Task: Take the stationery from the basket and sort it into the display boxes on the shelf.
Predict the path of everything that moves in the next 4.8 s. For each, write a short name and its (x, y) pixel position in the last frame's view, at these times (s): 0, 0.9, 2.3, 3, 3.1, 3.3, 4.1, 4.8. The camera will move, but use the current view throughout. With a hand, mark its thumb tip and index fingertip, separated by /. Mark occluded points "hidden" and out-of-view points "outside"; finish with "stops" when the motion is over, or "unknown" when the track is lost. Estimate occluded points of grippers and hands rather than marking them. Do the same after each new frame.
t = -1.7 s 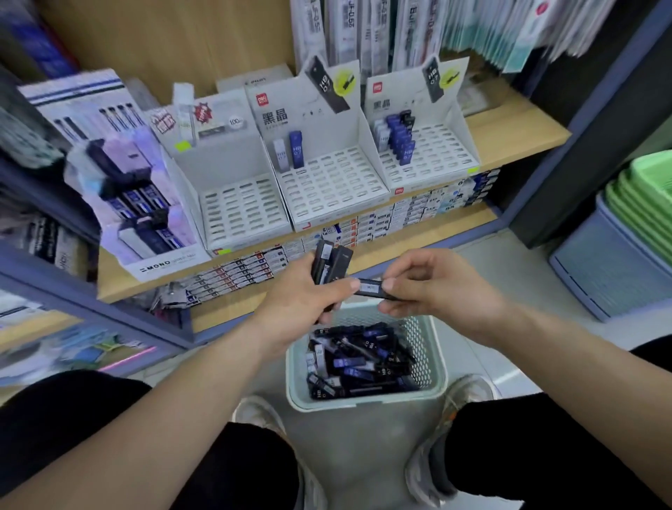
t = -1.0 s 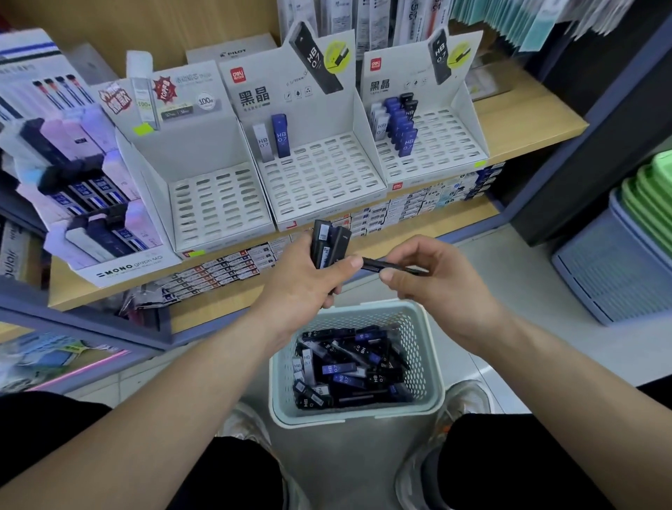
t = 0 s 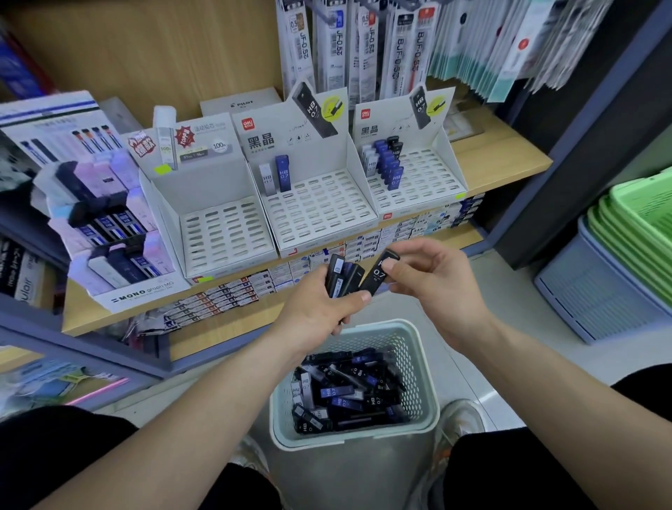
bunch of dark pencil lead cases: (342, 278) (342, 191) (324, 185) (304, 172) (304, 172) (315, 173) (336, 167) (344, 192)
black pencil lead case: (378, 273) (412, 142) (397, 145) stops
black pencil lead case: hidden hidden (336, 180) (342, 171) (341, 173) (358, 162) (373, 170) (412, 152)
blue pencil lead case: hidden hidden hidden (313, 171) (313, 171) (325, 171) (345, 167) (352, 189)
left hand: (368, 294)/(356, 285) (365, 200)/(353, 199) (355, 197)/(341, 191) (333, 181)/(323, 179) (331, 180)/(323, 178) (338, 173)/(334, 180) (360, 174)/(351, 172) (357, 202)/(360, 199)
right hand: (385, 263)/(389, 252) (421, 140)/(420, 134) (333, 172)/(341, 182) (360, 176)/(359, 167) (358, 179)/(358, 171) (364, 172)/(363, 158) (380, 183)/(387, 175) (419, 149)/(419, 142)

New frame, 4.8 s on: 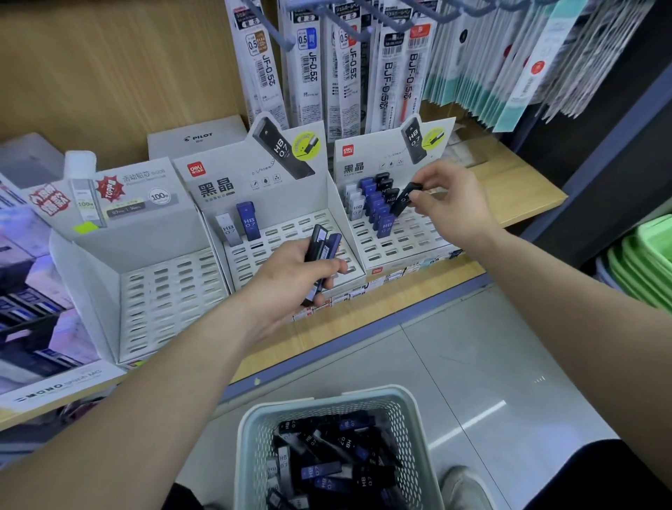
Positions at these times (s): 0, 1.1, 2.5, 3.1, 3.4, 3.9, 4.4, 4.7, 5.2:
bunch of dark pencil lead cases: (320, 252) (305, 247) (302, 246) (310, 246) (308, 244) (292, 235) (307, 242) (313, 246) (317, 247)
blue pencil lead case: (331, 248) (321, 248) (393, 228) (387, 236) stops
black pencil lead case: hidden hidden hidden hidden (332, 244) (328, 250) (361, 245) (417, 204) (401, 211)
left hand: (337, 264)/(341, 260) (328, 258)/(330, 244) (323, 255)/(322, 255) (325, 258)/(329, 244) (333, 260)/(333, 244) (326, 255)/(314, 231) (325, 258)/(329, 245) stops
right hand: (414, 193)/(413, 186) (321, 234)/(318, 228) (402, 220)/(400, 212) (373, 221)/(367, 211) (338, 241)/(341, 233) (349, 246)/(353, 243) (358, 240)/(346, 215) (425, 186)/(424, 179) (412, 201)/(404, 197)

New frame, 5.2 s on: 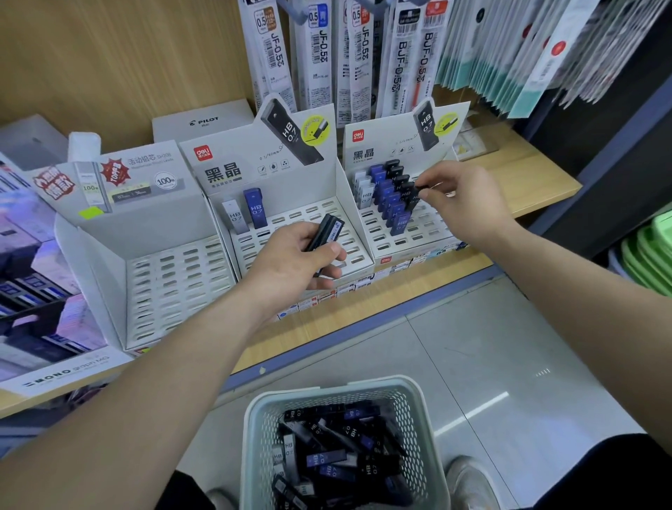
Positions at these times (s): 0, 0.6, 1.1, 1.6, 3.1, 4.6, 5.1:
black pencil lead case: hidden (339, 232) (344, 235) (346, 247) (414, 207) stops
black pencil lead case: hidden (322, 233) (313, 226) (311, 226) (330, 239) (424, 210) (417, 218)
left hand: (335, 244)/(337, 236) (341, 247)/(343, 238) (341, 245)/(332, 223) (338, 245)/(333, 223) (330, 253)/(338, 244) (357, 272)/(350, 242) (355, 277)/(349, 247)
right hand: (424, 188)/(416, 184) (351, 211)/(351, 207) (362, 234)/(364, 225) (346, 246)/(345, 224) (420, 185)/(414, 180) (436, 199)/(428, 192) (427, 210)/(415, 204)

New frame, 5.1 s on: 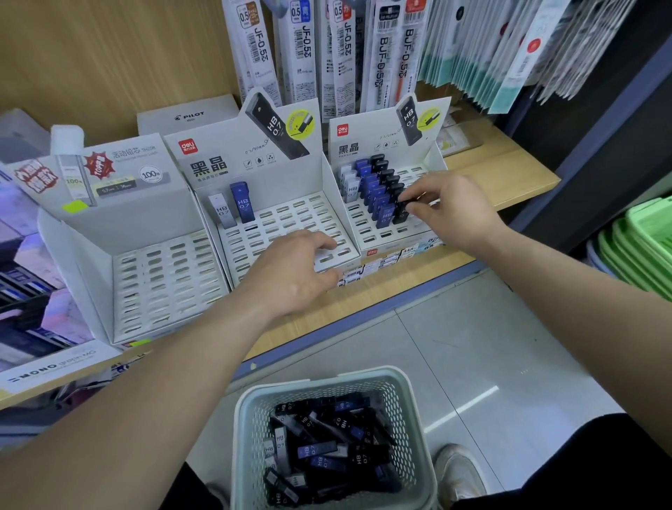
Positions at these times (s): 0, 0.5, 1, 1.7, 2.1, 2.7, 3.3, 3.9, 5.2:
bunch of blue and clear lead cases: hidden hidden hidden hidden hidden hidden hidden (372, 417) (339, 413)
left hand: (340, 268)/(335, 240) (337, 333)/(337, 313) (325, 466)/(323, 422) (345, 437)/(336, 396) (355, 434)/(347, 391) (365, 432)/(358, 395) (374, 425)/(365, 389) (380, 432)/(370, 394) (359, 421)/(350, 411)
right hand: (411, 202)/(399, 197) (409, 262)/(408, 253) (402, 429)/(415, 390) (393, 419)/(405, 396) (394, 420)/(406, 399) (395, 419)/(407, 402) (394, 418)/(404, 403) (395, 418)/(404, 403) (398, 415)/(418, 384)

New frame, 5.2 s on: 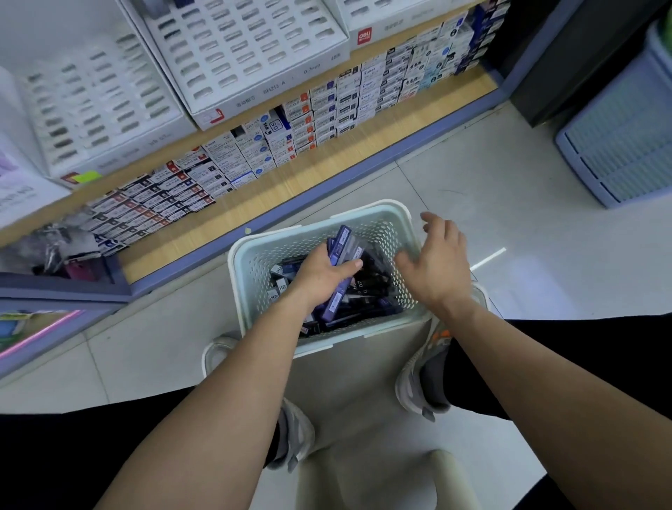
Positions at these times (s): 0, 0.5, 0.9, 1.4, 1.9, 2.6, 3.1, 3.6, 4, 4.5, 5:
bunch of blue and clear lead cases: (340, 256) (289, 196) (279, 191) (282, 177) (253, 136) (121, 25) (43, 30) (13, 28) (21, 18) outside outside
blue pencil lead case: (336, 299) (310, 272) (348, 253) (379, 218) (369, 199) outside outside outside outside stops
clear white pencil lead case: hidden (320, 189) (312, 204) (317, 197) (288, 172) (179, 78) (120, 83) (97, 79) (109, 76) (141, 7) (154, 67)
clear white pencil lead case: hidden hidden hidden hidden hidden hidden hidden hidden hidden (27, 6) (16, 18)
left hand: (361, 260)/(352, 253) (324, 203)/(318, 201) (323, 205)/(317, 194) (327, 197)/(321, 178) (303, 168)/(285, 153) (177, 57)/(148, 28) (100, 56)/(83, 43) (70, 47)/(51, 28) (79, 34)/(74, 21) (77, 37)/(49, 18) (71, 44)/(36, 23)
right hand: (402, 249)/(423, 218) (296, 300)/(331, 261) (337, 277)/(343, 248) (380, 201)/(339, 220) (367, 190)/(357, 108) outside outside outside outside outside (130, 67)/outside

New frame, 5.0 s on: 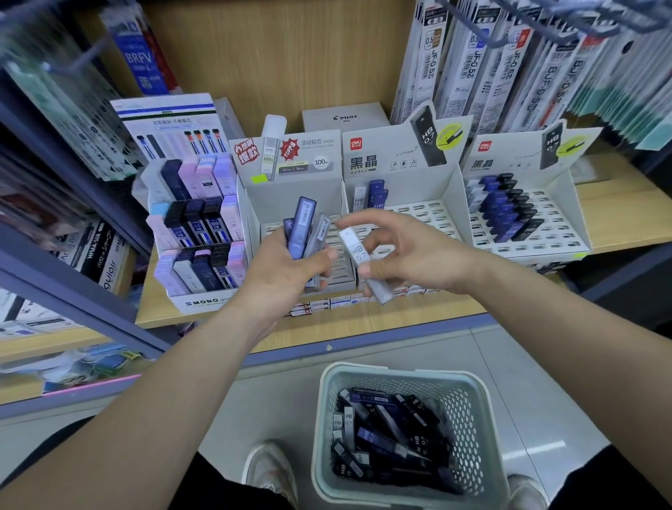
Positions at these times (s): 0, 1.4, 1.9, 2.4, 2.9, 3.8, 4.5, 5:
bunch of blue and clear lead cases: (307, 232) (302, 247) (314, 245) (320, 240) (335, 241) (420, 243) (408, 246) (409, 244)
clear white pencil lead case: (364, 264) (359, 205) stops
clear white pencil lead case: (318, 236) (312, 251) (329, 250) (352, 246) (367, 261) (495, 206) (480, 205) hidden
left hand: (336, 251)/(326, 239) (326, 267)/(317, 256) (343, 261)/(339, 256) (344, 237)/(345, 250) (356, 251)/(352, 250) (437, 253)/(432, 253) (424, 255)/(418, 256) (427, 255)/(420, 255)
right hand: (362, 271)/(340, 227) (362, 196)/(354, 182) (328, 239)/(333, 242) (353, 236)/(355, 236) (374, 265)/(384, 255) (507, 198)/(508, 192) (494, 197)/(484, 192) (453, 208)/(442, 205)

